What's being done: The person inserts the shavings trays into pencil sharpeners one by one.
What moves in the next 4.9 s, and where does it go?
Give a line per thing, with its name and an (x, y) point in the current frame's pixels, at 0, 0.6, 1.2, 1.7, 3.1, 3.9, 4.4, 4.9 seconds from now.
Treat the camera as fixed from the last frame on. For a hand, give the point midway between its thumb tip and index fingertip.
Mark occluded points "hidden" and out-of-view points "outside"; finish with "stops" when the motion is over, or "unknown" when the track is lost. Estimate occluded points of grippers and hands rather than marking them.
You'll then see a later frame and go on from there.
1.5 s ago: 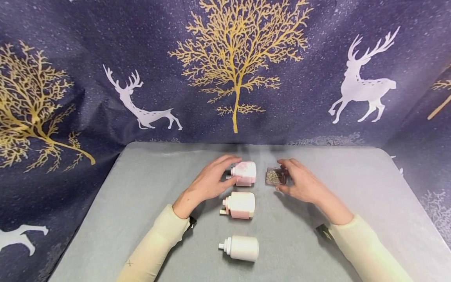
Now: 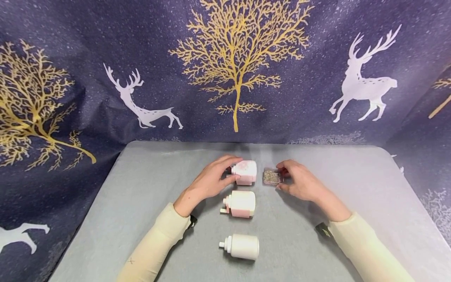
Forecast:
clear shavings tray: (273, 177) (270, 178) (266, 178) (263, 178) (257, 179) (257, 179) (256, 180) hidden
right hand: (278, 178) (274, 178) (270, 180) (267, 180) (259, 181) (257, 182) stops

